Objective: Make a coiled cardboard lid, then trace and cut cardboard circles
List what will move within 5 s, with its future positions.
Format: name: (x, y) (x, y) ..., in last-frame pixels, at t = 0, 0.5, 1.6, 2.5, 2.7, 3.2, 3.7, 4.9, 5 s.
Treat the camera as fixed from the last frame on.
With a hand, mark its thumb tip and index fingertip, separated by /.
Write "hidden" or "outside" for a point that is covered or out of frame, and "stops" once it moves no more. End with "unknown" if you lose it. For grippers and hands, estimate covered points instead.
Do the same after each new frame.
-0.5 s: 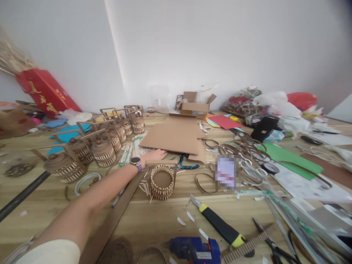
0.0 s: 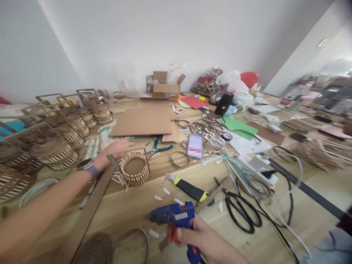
blue hot glue gun: (177, 216) (164, 199) (163, 199) (169, 198) (170, 197) (177, 202) (181, 203) (191, 220) (190, 222)
coiled cardboard lid: (93, 251) (93, 251) (93, 251) (93, 251) (93, 251) (93, 251) (93, 251) outside outside
long translucent glue stick: hidden hidden hidden outside outside outside outside (209, 235) (205, 234)
left hand: (135, 145)/(136, 146) outside/(158, 244) (178, 261)/(181, 250) outside/(183, 259) outside/(184, 260) outside/(184, 258) outside/(183, 250) outside/(99, 232) outside/(102, 234)
right hand: (176, 232)/(169, 231) (180, 233)/(155, 230) (231, 170)/(236, 179) (205, 235)/(201, 234) (208, 239)/(203, 236) (207, 259)/(205, 263) (201, 253)/(207, 251) outside outside

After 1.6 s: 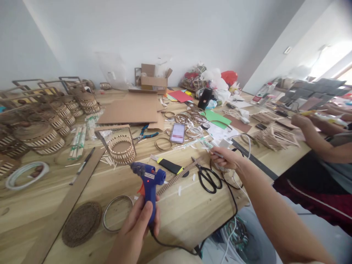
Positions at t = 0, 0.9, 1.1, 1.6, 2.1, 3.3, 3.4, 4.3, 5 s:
blue hot glue gun: (149, 177) (154, 176) (155, 175) (160, 179) (164, 179) (171, 190) (170, 191) (175, 196) (175, 196)
coiled cardboard lid: (82, 224) (82, 224) (82, 224) (82, 224) (82, 224) (90, 219) (94, 219) (97, 217) (91, 222)
long translucent glue stick: hidden (209, 183) (209, 184) (200, 203) (199, 196) (175, 180) (172, 180) (169, 179) (168, 178)
left hand: (152, 199)/(158, 201) (157, 205)/(158, 203) (156, 207)/(159, 204) (158, 214)/(159, 203) (159, 215)/(159, 199) (101, 227)/(90, 196) (106, 230)/(94, 194) (114, 233)/(98, 188) (113, 235)/(92, 192)
right hand: (203, 149)/(206, 156) (171, 180)/(168, 179) (173, 182)/(170, 180) (172, 194)/(167, 190) (168, 190)/(172, 189) (136, 209)/(142, 215) (134, 211)/(142, 219) (136, 218)/(147, 227) (137, 218)/(153, 228)

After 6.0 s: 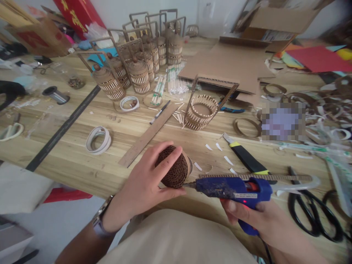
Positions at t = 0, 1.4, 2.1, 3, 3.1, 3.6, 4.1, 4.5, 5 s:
blue hot glue gun: (235, 191) (239, 197) (236, 183) (225, 162) (225, 158) (223, 155) (224, 152) (228, 153) (241, 150)
coiled cardboard lid: (174, 167) (174, 174) (173, 173) (169, 171) (169, 171) (176, 187) (183, 168) (188, 175) (195, 163)
long translucent glue stick: (298, 187) (300, 191) (291, 185) (295, 174) (294, 172) (289, 173) (296, 171) (299, 163) (302, 173)
thin tape ring: (186, 166) (186, 166) (186, 166) (186, 166) (186, 166) (181, 165) (169, 137) stops
left hand: (185, 186)/(187, 146) (186, 204)/(184, 150) (184, 195)/(182, 150) (174, 185)/(174, 151) (174, 184)/(174, 151) (181, 210)/(191, 166) (185, 180)/(192, 156) (186, 188)/(197, 163) (193, 173)/(201, 148)
right hand: (222, 198)/(230, 213) (228, 209)/(233, 219) (225, 189)/(219, 199) (233, 201)/(223, 173) (233, 194)/(225, 172) (222, 167)/(217, 164) (217, 159)/(216, 155) (223, 160)/(221, 158) (234, 158)/(231, 154)

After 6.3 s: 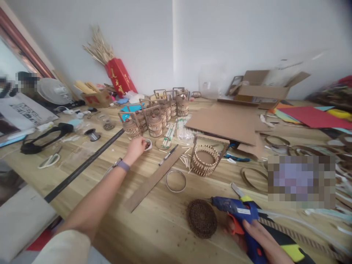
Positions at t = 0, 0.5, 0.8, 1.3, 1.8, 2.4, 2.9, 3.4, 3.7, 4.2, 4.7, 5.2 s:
blue hot glue gun: (239, 211) (238, 211) (241, 222) (251, 233) (246, 238) (248, 243) (248, 243) (247, 241) (248, 243) (247, 239) stops
long translucent glue stick: (300, 224) (301, 224) (304, 230) (325, 257) outside outside outside outside outside outside outside outside
small brown wooden bead: hidden hidden (173, 169) (194, 198) (196, 202) stops
left hand: (150, 142)/(148, 138) (152, 136)/(149, 133) (172, 166)/(173, 163) (195, 199)/(192, 191) (197, 203)/(193, 194) (198, 203)/(193, 196) (198, 204)/(194, 197) stops
right hand: (239, 214)/(231, 219) (240, 215)/(233, 223) (238, 224)/(233, 237) (236, 231)/(228, 236) (229, 235)/(230, 232) (229, 238)/(230, 232) (230, 239)/(232, 238) (230, 236)/(230, 238) (229, 239)/(236, 250) (229, 233)/(230, 234) (227, 229)/(228, 241) (229, 230)/(227, 236)

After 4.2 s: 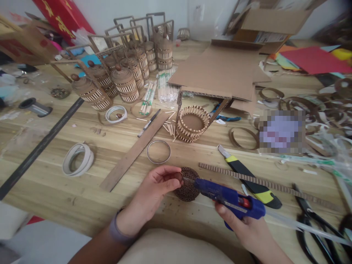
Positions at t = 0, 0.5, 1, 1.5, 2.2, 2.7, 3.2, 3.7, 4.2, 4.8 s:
blue hot glue gun: (231, 200) (229, 201) (231, 201) (232, 199) (245, 173) (249, 179) (256, 182) (262, 175) (284, 143) (248, 140)
long translucent glue stick: (305, 227) (303, 229) (306, 229) (307, 224) (322, 216) (326, 216) (332, 221) outside outside (337, 183)
small brown wooden bead: (179, 178) (178, 178) (179, 178) (179, 178) (178, 177) (188, 185) hidden hidden hidden hidden
left hand: (184, 182)/(178, 170) (182, 181)/(176, 170) (183, 182)/(177, 172) (182, 181)/(176, 172) (182, 180)/(178, 168) (183, 187)/(190, 183) stops
right hand: (214, 200)/(213, 195) (213, 199)/(211, 203) (215, 199)/(211, 198) (217, 201)/(214, 206) (241, 209)/(229, 176) (245, 214)/(231, 182) (251, 219)/(234, 177) (250, 189)/(236, 175) (254, 149)/(262, 150) (237, 141)/(241, 149)

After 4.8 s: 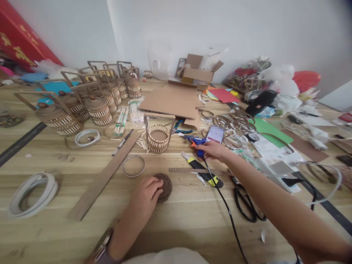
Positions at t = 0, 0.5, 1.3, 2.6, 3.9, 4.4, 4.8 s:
coiled cardboard lid: (161, 187) (161, 187) (159, 187) (152, 180) (153, 182) (153, 186) (153, 189)
long translucent glue stick: (233, 158) (226, 162) stops
small brown wooden bead: hidden hidden hidden (152, 181) (155, 184) (154, 190) (155, 193)
left hand: (158, 186)/(165, 185) (161, 185)/(168, 184) (154, 189)/(156, 189) (146, 173)/(148, 164) (154, 187)/(156, 180) (154, 191)/(157, 184) (152, 188)/(155, 187)
right hand: (192, 146)/(196, 151) (185, 164)/(186, 163) (160, 185)/(157, 185) (157, 173)/(161, 180) (158, 181)/(157, 185) (160, 183)/(158, 185) (159, 184)/(158, 187)

